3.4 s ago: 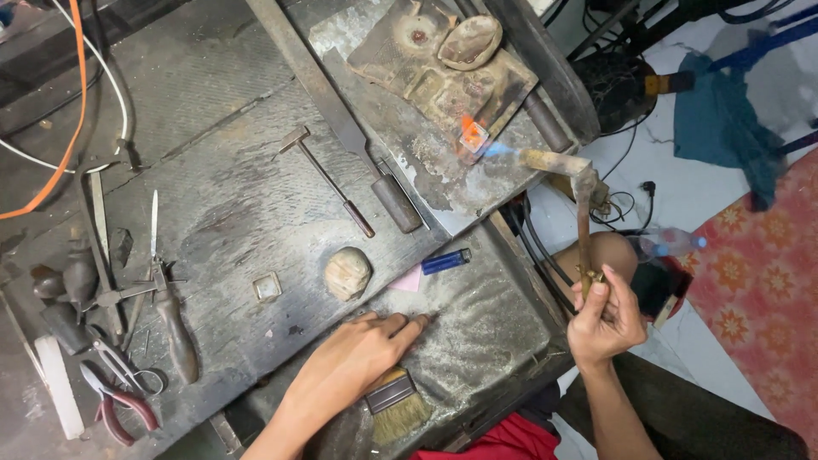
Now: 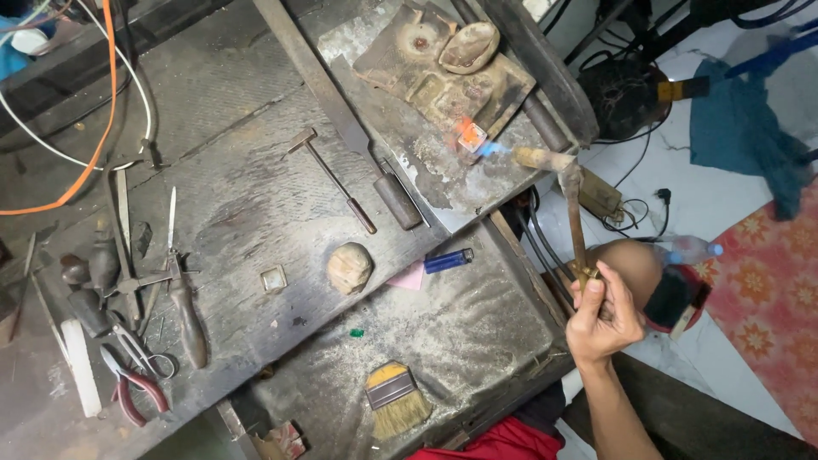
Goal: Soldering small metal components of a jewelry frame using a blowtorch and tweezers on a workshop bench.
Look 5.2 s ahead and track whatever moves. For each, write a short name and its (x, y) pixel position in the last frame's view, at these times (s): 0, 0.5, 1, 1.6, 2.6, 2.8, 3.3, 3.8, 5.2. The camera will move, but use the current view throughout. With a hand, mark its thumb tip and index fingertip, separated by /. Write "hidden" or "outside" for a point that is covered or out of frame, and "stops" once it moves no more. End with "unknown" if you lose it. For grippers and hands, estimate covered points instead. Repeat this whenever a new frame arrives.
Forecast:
brass blowtorch: (573, 208) (579, 214) (581, 211) (582, 220) (569, 212) (557, 207) (580, 211) (577, 210) (587, 216)
right hand: (598, 277)/(601, 263) (602, 281)/(605, 264) (604, 284)/(607, 269) (601, 288)/(605, 274) (594, 283)/(598, 269) (592, 278)/(596, 264) (608, 279)/(612, 265) (605, 280)/(609, 267) (605, 292)/(610, 277)

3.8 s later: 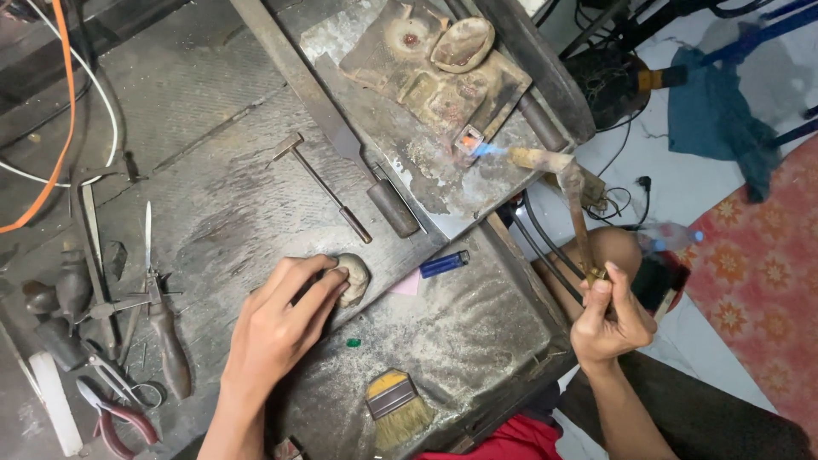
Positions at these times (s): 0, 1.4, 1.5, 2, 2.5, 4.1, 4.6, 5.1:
brass blowtorch: (575, 208) (585, 214) (583, 213) (576, 212) (578, 212) (563, 175) (532, 171) (530, 174)
scorched soldering block: (435, 72) (439, 76) (438, 74) (437, 72) (430, 66) (391, 36) stops
left hand: (336, 288)/(335, 274) (360, 110)/outside (361, 105)/outside (362, 97)/outside (350, 89)/outside (324, 51)/outside unknown
right hand: (605, 279)/(609, 265) (605, 290)/(610, 275) (605, 289)/(610, 274) (600, 286)/(607, 271) (603, 284)/(608, 269) (584, 261)/(588, 241) (567, 247)/(571, 231) (564, 251)/(566, 236)

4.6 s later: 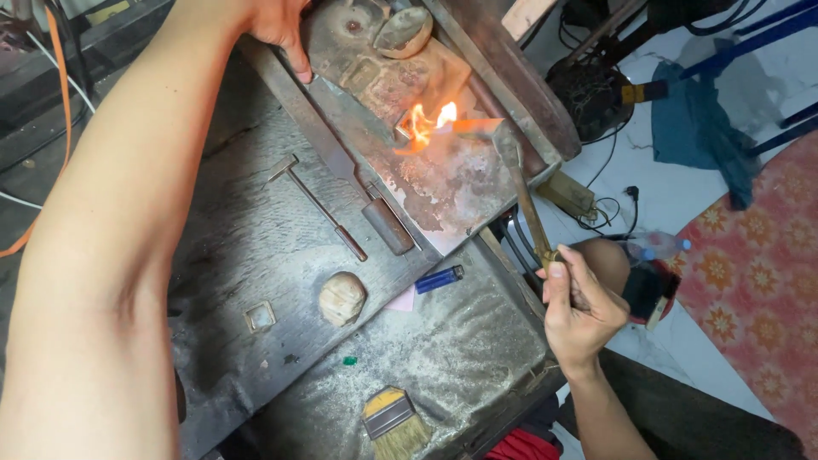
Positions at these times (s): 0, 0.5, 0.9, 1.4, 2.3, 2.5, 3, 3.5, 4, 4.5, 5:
brass blowtorch: (523, 189) (521, 192) (511, 175) (501, 179) (505, 186) (506, 188) (509, 188) stops
right hand: (559, 263)/(562, 247) (556, 266)/(558, 252) (551, 257)/(553, 242) (540, 258)/(542, 243) (545, 265)/(549, 251) stops

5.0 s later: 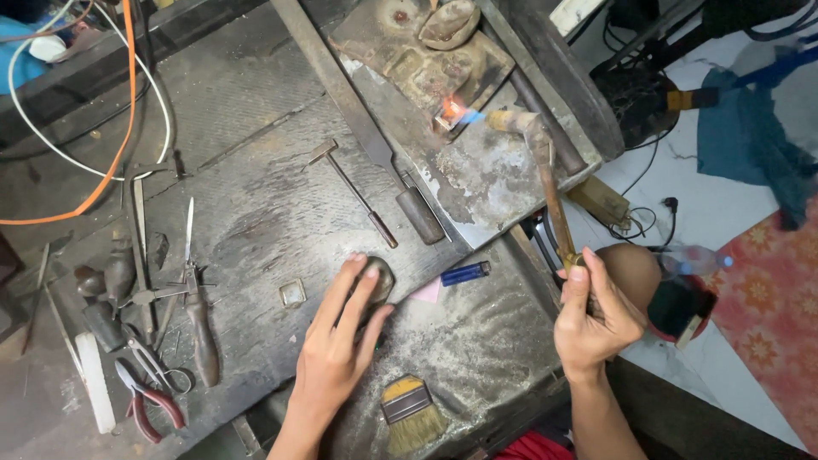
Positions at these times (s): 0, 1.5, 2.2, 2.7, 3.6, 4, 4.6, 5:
brass blowtorch: (550, 185) (556, 195) (565, 195) (557, 199) stops
large flat file with handle: (360, 118) (358, 119) (348, 127) stops
left hand: (388, 309)/(374, 272) (401, 259)/(443, 217) (427, 302)/(449, 274) (419, 355)/(451, 339) (410, 354)/(450, 335) (407, 355)/(444, 335) (397, 353)/(440, 330) (407, 351)/(440, 328)

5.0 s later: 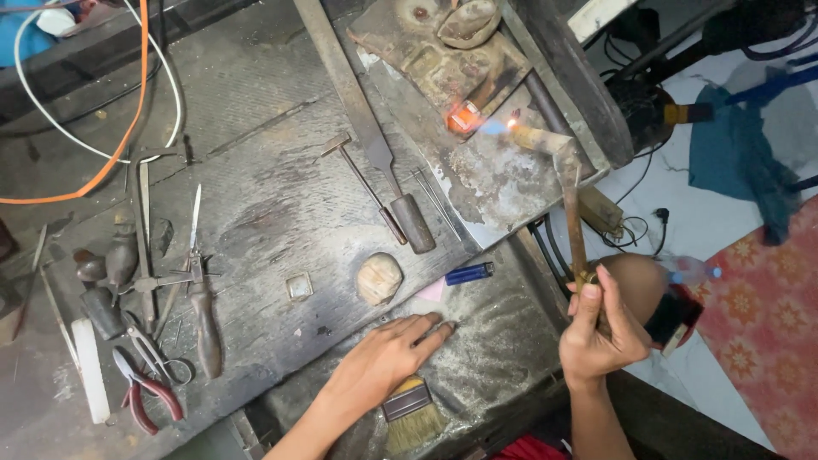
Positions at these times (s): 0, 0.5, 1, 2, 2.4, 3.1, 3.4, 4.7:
left hand: (412, 348)/(446, 326) (402, 345)/(446, 328) (405, 348)/(447, 324) (398, 348)/(442, 322) (405, 345)/(447, 321) (397, 304)/(389, 281) (392, 299)/(387, 278) (393, 296)/(387, 276)

